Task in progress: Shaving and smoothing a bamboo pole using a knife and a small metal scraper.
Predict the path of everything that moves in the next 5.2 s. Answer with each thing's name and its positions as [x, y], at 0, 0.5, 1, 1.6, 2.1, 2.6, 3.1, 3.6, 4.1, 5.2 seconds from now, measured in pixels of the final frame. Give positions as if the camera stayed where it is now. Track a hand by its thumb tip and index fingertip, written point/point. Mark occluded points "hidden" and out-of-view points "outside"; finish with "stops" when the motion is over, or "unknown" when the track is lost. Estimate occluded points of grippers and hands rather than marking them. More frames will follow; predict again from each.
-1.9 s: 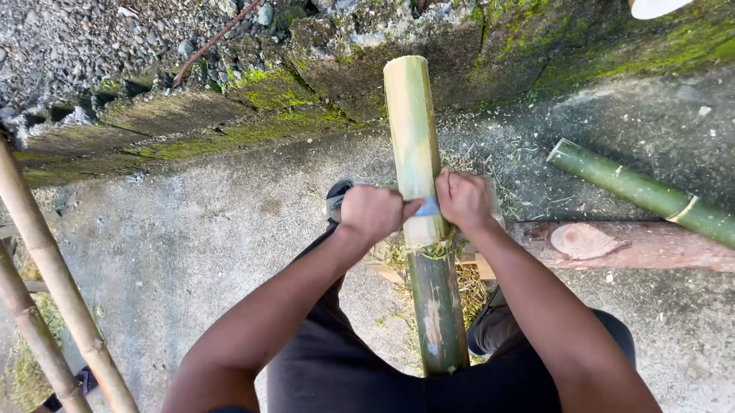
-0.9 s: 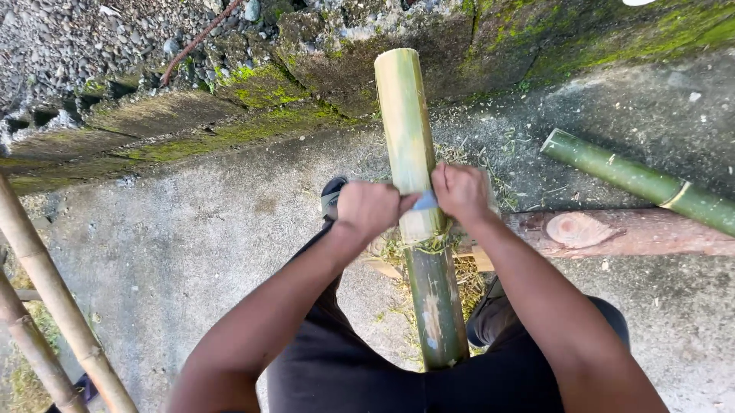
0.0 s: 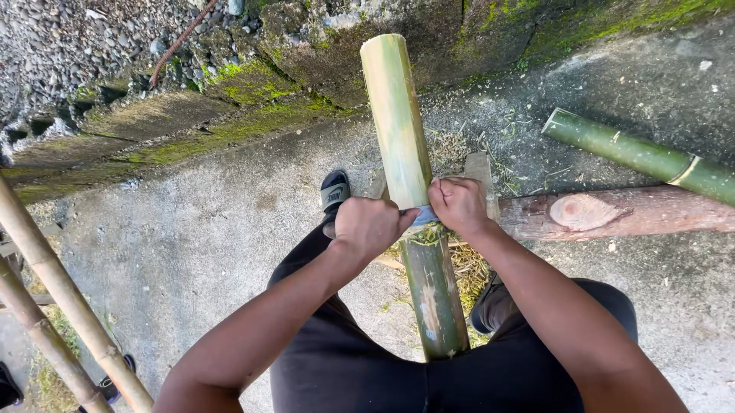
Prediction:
knife with wooden handle: [420, 216] [402, 152] [416, 219] [405, 113] [406, 156] [416, 194] [411, 175] [413, 181] [417, 188] [418, 215]
left hand: [417, 214]/[380, 233] [401, 149]/[364, 169] [412, 217]/[372, 239] [406, 105]/[366, 124] [407, 151]/[368, 170] [414, 194]/[378, 206] [409, 170]/[374, 185] [412, 183]/[378, 202] [416, 187]/[382, 201] [416, 199]/[383, 211]
right hand: [433, 179]/[439, 194] [418, 112]/[425, 129] [429, 177]/[436, 195] [427, 74]/[433, 92] [424, 117]/[432, 133] [432, 159]/[440, 177] [430, 136]/[436, 153] [431, 146]/[439, 167] [435, 151]/[440, 172] [438, 176]/[442, 197]

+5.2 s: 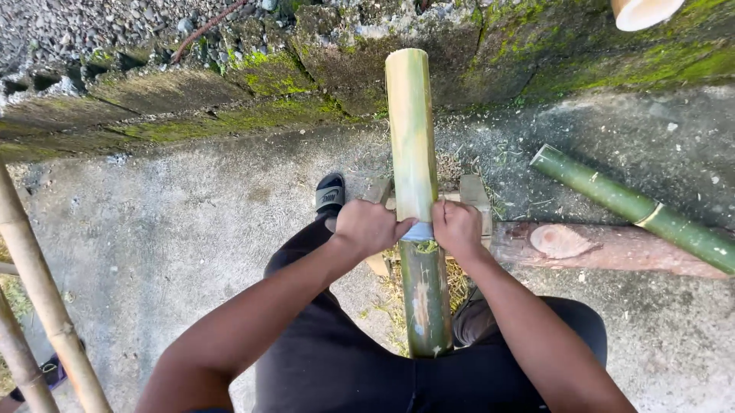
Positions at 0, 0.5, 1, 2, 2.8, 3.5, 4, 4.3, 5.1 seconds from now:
partly shaved green bamboo pole: [418, 218] [418, 218] [417, 218] [418, 200] [412, 226] [401, 208] [415, 169] [410, 187] [411, 220]
knife with wooden handle: [415, 232] [452, 205] [546, 169] [540, 157] [547, 209] [537, 211] [524, 222] [526, 212] [539, 236]
left hand: [416, 216]/[381, 224] [464, 203]/[420, 199] [426, 254]/[426, 233] [436, 147]/[384, 126] [423, 231]/[386, 193] [406, 131]/[387, 123] [418, 84]/[410, 87] [419, 102]/[391, 105] [433, 141]/[384, 145]
right hand: [439, 195]/[440, 217] [453, 210]/[465, 204] [540, 179]/[540, 181] [534, 164]/[533, 172] [546, 205]/[544, 213] [537, 211]/[533, 219] [526, 220]/[520, 225] [525, 211]/[522, 218] [541, 232]/[534, 239]

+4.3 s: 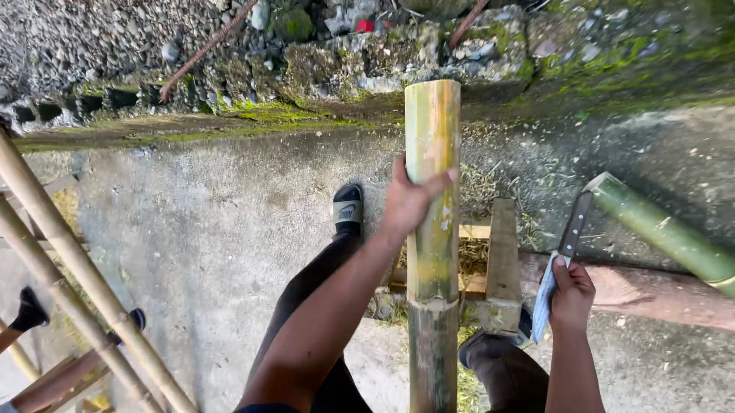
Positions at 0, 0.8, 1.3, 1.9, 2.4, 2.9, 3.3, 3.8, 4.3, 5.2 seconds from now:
partly shaved green bamboo pole: [433, 270] [439, 283] [431, 283] [437, 287] [434, 284] [427, 282] [428, 269] [433, 273] [429, 274] [446, 261]
knife with wooden handle: [562, 259] [573, 301] [558, 297] [549, 292] [541, 292] [543, 281] [551, 286] [553, 305] [585, 389] [512, 159]
left hand: [449, 166]/[418, 151] [462, 208]/[408, 198] [449, 222]/[405, 206] [455, 224]/[410, 211] [451, 223]/[405, 210] [448, 223]/[392, 194] [443, 204]/[394, 179] [447, 216]/[393, 183] [444, 254]/[398, 214] [448, 243]/[425, 211]
right hand: [560, 259]/[556, 265] [576, 298]/[567, 303] [565, 294]/[554, 298] [555, 284]/[537, 295] [549, 284]/[533, 294] [550, 275]/[535, 285] [555, 279]/[543, 286] [552, 303]/[549, 320] [578, 397]/[601, 390] [516, 177]/[513, 174]

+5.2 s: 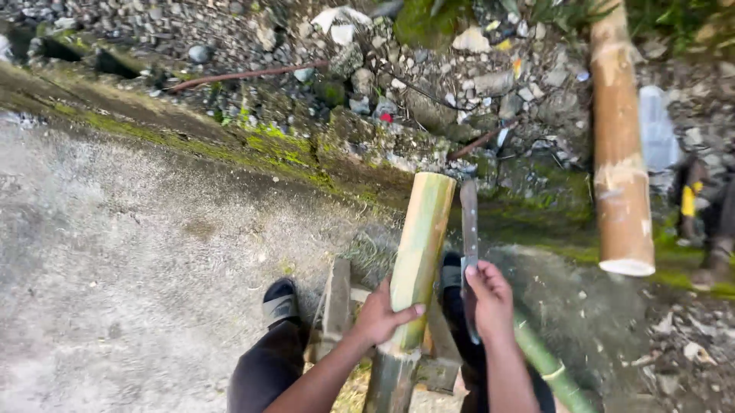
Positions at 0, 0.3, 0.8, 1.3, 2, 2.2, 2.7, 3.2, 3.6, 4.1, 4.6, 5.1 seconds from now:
partly shaved green bamboo pole: [403, 327] [404, 323] [401, 328] [398, 328] [411, 356] stops
knife with wooden handle: [470, 260] [476, 261] [462, 254] [463, 234] [440, 225] [437, 195] [426, 184] [427, 182] [429, 182] [429, 184] [431, 201] [425, 263]
left hand: [422, 311]/[395, 282] [421, 295]/[406, 268] [417, 295]/[410, 267] [414, 283]/[401, 262] [450, 223]/[418, 208] [440, 186]/[411, 178] [427, 163]/[403, 168] [422, 159]/[404, 170] [423, 158]/[406, 169] [423, 162]/[408, 171] [425, 181]/[410, 189] [419, 242]/[402, 248]
right hand: [471, 274]/[468, 271] [477, 265]/[470, 258] [465, 259]/[458, 253] [465, 244]/[462, 237] [450, 225]/[449, 218] [451, 177]/[458, 190] [449, 164]/[457, 178] [454, 163]/[458, 176] [456, 163]/[460, 174] [457, 165]/[460, 175] [459, 180]/[466, 192] [454, 240]/[462, 250]

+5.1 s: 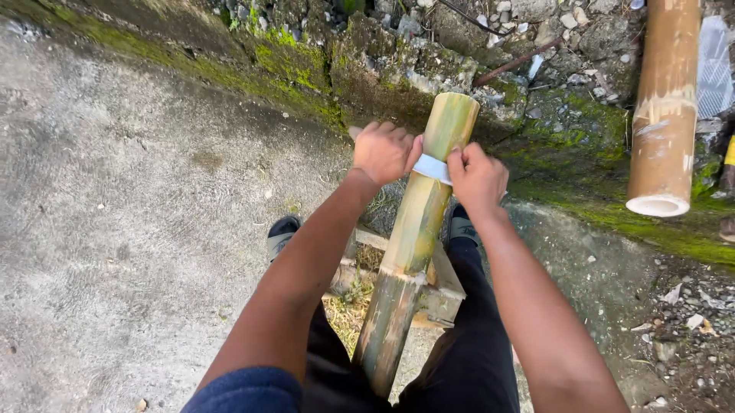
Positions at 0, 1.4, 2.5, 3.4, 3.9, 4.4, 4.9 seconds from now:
knife with wooden handle: [426, 165] [444, 82] [433, 116] [445, 93] [445, 97] [434, 128] [442, 89]
left hand: [422, 137]/[403, 147] [439, 50]/[420, 79] [429, 89]/[410, 118] [442, 62]/[426, 78] [442, 66]/[422, 93] [431, 97]/[410, 123] [441, 58]/[425, 75]
right hand: [459, 143]/[466, 155] [482, 56]/[480, 77] [466, 88]/[470, 108] [484, 73]/[481, 93] [481, 78]/[478, 97] [465, 102]/[468, 123] [482, 69]/[480, 85]

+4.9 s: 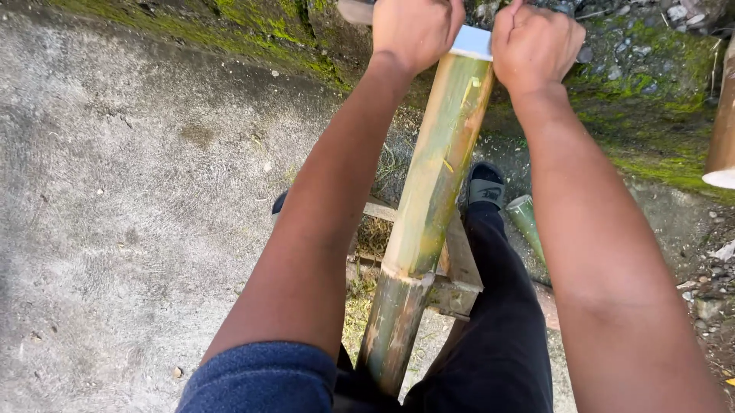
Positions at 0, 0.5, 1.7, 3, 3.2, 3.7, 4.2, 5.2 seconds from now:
knife with wooden handle: [464, 39] [465, 66] [444, 151] [413, 250] [429, 208] [466, 42] [468, 41] [443, 150]
left hand: outside/[440, 21] [462, 24]/[435, 61] [440, 118]/[415, 147] [406, 219]/[387, 239] [423, 177]/[401, 198] outside/[443, 30] unknown
right hand: [520, 6]/[516, 28] [515, 34]/[512, 57] [486, 124]/[490, 145] [445, 232]/[451, 247] [461, 183]/[467, 205] outside/[511, 29] [509, 5]/[513, 23] [483, 120]/[482, 139]

